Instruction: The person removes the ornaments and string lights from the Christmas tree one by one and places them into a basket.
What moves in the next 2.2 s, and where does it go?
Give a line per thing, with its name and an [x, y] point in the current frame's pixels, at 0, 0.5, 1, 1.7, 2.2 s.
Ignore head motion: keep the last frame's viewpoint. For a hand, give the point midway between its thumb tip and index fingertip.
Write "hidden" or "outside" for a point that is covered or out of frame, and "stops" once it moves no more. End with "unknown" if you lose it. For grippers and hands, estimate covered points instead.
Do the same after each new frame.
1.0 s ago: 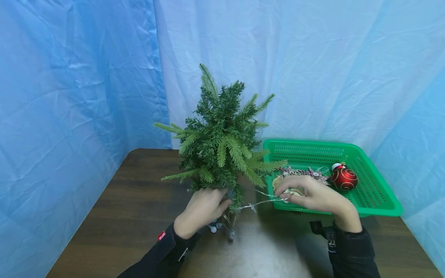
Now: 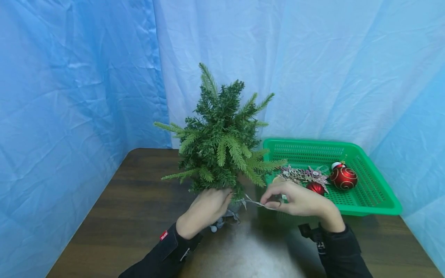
string lights with clear battery box: [235, 209] [240, 207] [243, 211] [316, 197] hidden
left hand: [227, 199] [229, 199] [237, 196] [308, 180] unknown
right hand: [261, 206] [259, 209] [280, 195] [343, 198] unknown

